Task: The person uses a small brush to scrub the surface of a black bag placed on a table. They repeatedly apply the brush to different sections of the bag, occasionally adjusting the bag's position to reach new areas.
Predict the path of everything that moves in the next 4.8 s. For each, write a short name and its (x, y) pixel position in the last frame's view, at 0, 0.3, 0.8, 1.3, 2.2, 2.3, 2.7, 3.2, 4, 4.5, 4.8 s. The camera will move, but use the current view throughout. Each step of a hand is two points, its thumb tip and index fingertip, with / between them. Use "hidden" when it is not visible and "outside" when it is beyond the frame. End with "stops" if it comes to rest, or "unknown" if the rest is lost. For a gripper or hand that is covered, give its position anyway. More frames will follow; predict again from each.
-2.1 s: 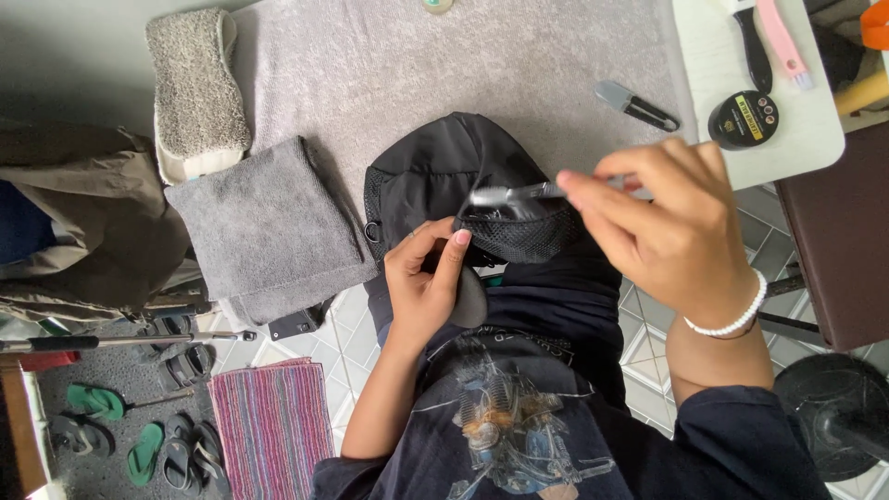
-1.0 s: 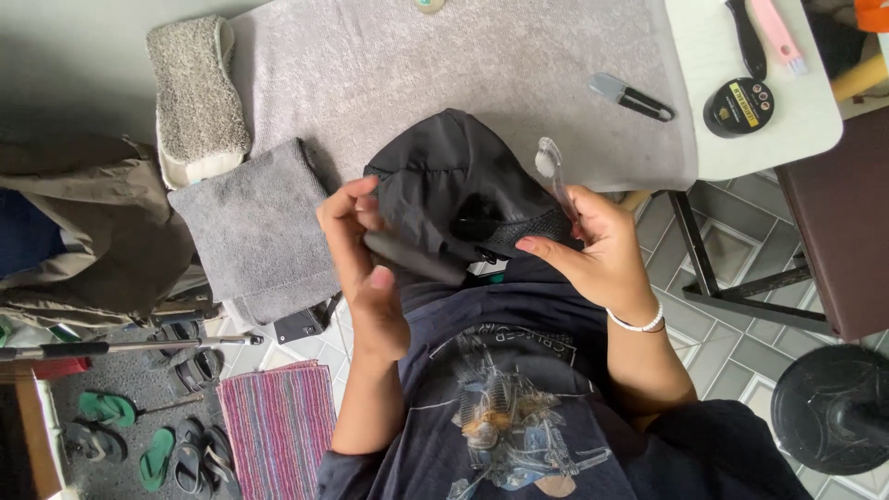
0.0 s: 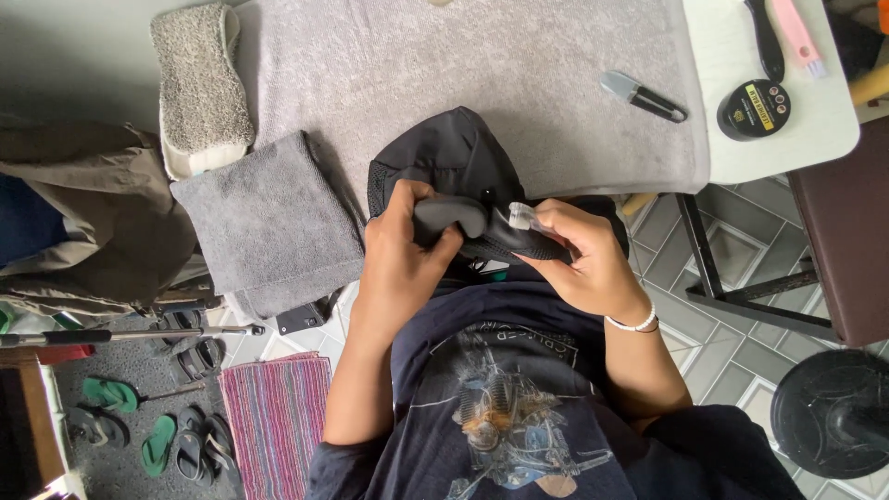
black fabric bag with mesh pocket: (451, 174) (472, 186) (461, 158) (474, 189) (447, 191) (443, 194) (425, 207) (464, 320) (492, 314) (494, 217) (479, 160)
clear toothbrush: (535, 222) (545, 201) (567, 224) (575, 199) (510, 240) (490, 264) (446, 296) (484, 204) outside (713, 63) (637, 9)
round black sponge pad: (449, 218) (403, 188) (494, 187) (407, 155) (400, 233) (396, 253) (387, 291) (317, 317) (101, 398) (322, 224) (313, 150)
left hand: (448, 225)/(437, 201) (424, 204)/(383, 169) (518, 177)/(480, 193) (426, 150)/(399, 171) (423, 218)/(415, 202) (440, 237)/(413, 219) (457, 301)/(405, 250) (470, 459)/(459, 405) (191, 423)/(173, 340) (344, 255)/(361, 215) (349, 168)/(346, 132)
right hand: (507, 236)/(518, 247) (524, 240)/(526, 226) (523, 235)/(529, 234) (519, 225)/(526, 231) (482, 273)/(489, 255) (475, 286)/(476, 267) (462, 332)/(438, 295) (503, 246)/(453, 187) (825, 191)/(824, 114) (651, 124)/(638, 101) (611, 30)/(617, 21)

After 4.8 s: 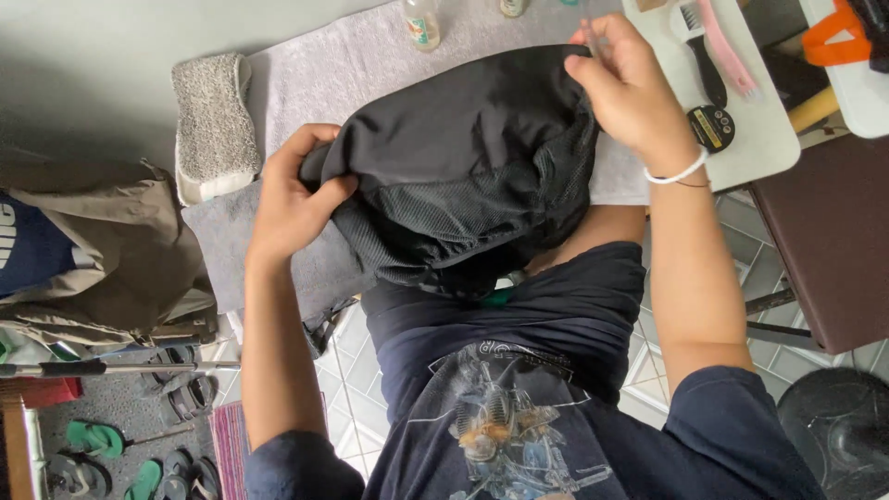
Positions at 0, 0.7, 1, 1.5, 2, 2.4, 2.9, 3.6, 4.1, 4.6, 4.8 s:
black fabric bag with mesh pocket: (465, 169) (450, 160) (463, 153) (466, 151) (465, 158) (467, 151) (458, 161) (447, 148) (455, 158) (448, 160) (459, 160)
clear toothbrush: (592, 42) (497, 81) (508, 75) (522, 96) (554, 48) (553, 57) (483, 76) (506, 40) (466, 94) (468, 82) outside
round black sponge pad: (317, 167) (277, 165) (284, 159) stops
left hand: (350, 179)/(347, 147) (263, 122)/(258, 109) (394, 129)/(386, 111) (399, 142)/(382, 159) (516, 120)/(500, 77) (504, 142)/(494, 104) (421, 141)/(399, 121) (343, 147)/(322, 132) (348, 167)/(337, 150) (345, 159)/(329, 151) (352, 167)/(333, 156)
right hand: (572, 59)/(577, 51) (494, 100)/(506, 82) (510, 107)/(521, 88) (530, 110)/(538, 102) (536, 90)/(566, 70) (549, 61)/(566, 60) (468, 101)/(482, 101) (487, 69)/(508, 77) (448, 137)/(479, 125) (469, 107)/(486, 90) outside

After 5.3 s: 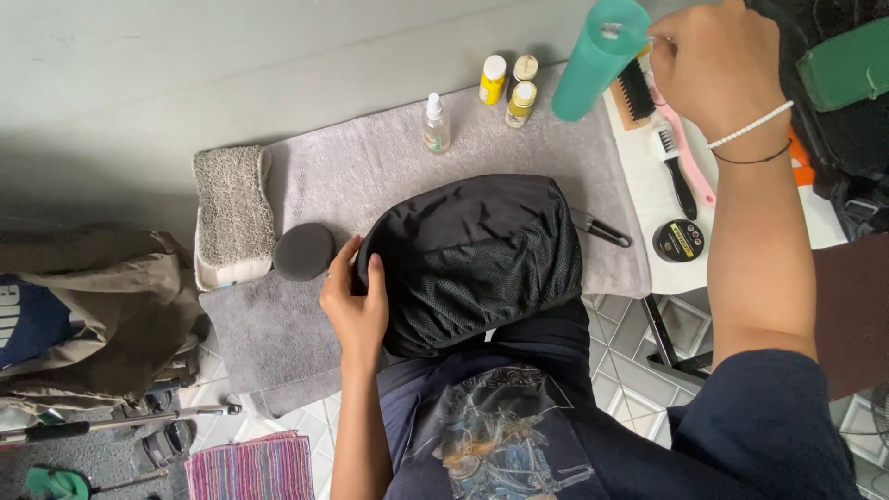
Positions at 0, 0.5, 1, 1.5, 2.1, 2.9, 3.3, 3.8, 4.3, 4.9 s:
black fabric bag with mesh pocket: (472, 261) (470, 259) (458, 262) stops
clear toothbrush: (645, 35) (641, 39) (483, 195) (419, 235) (428, 234) (442, 232) (446, 225) (413, 243) (402, 256) (411, 255)
left hand: (371, 259)/(359, 241) (362, 262)/(356, 247) (353, 263)/(345, 253) (352, 252)/(352, 260) (358, 262)/(361, 232) (365, 262)/(370, 229) (363, 263)/(368, 229) (352, 251)/(353, 238) stops
right hand: (680, 43)/(664, 55) (676, 65)/(681, 78) (505, 204)/(488, 192) (434, 244)/(419, 239) (446, 237)/(431, 232) (461, 233)/(445, 230) (465, 229)/(448, 225) (431, 246)/(415, 242) (422, 251)/(405, 248) (431, 249)/(411, 247)

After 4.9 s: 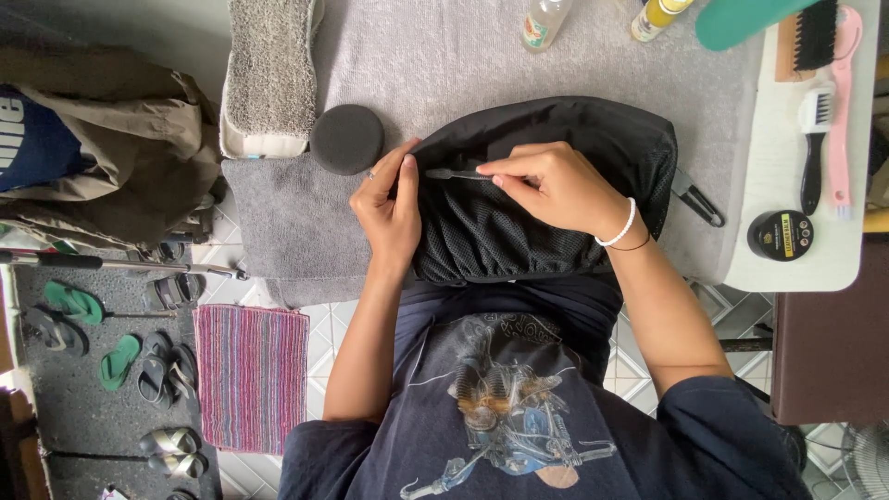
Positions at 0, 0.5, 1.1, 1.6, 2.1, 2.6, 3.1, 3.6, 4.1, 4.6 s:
clear toothbrush: (476, 175) (498, 171) (505, 176) (513, 167) (523, 166) (521, 178) (522, 153) (504, 138) (522, 142) (530, 136)
right hand: (502, 174)/(479, 166) (522, 170)/(504, 162) (529, 173)/(508, 167) (539, 172)/(519, 166) (544, 173)/(525, 165) (544, 170)/(524, 162) (546, 157)/(526, 147) (526, 150)/(508, 143) (545, 145)/(526, 137) (553, 140)/(533, 130)

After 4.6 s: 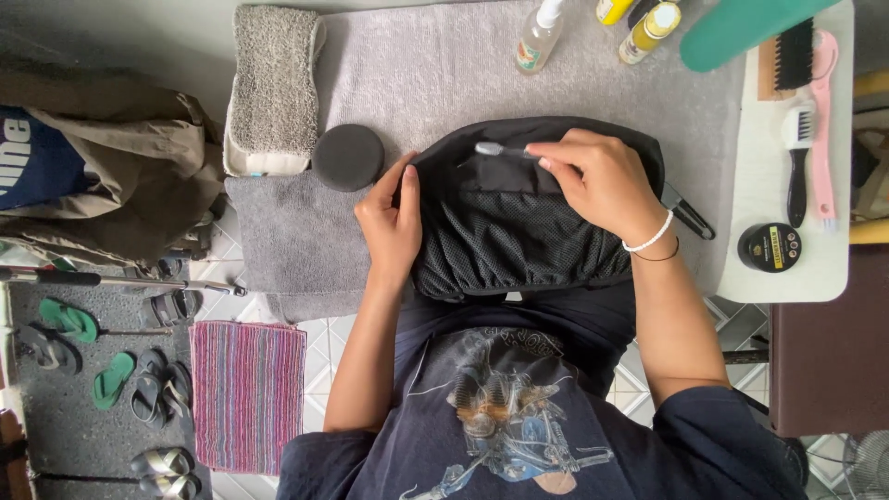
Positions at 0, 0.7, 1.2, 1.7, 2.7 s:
clear toothbrush: (526, 151) (494, 143) (490, 151) (534, 138) (772, 50)
right hand: (548, 155)/(529, 146) (518, 150)/(498, 145) (509, 156)/(491, 152) (566, 143)/(552, 129) (780, 75)/(772, 59)

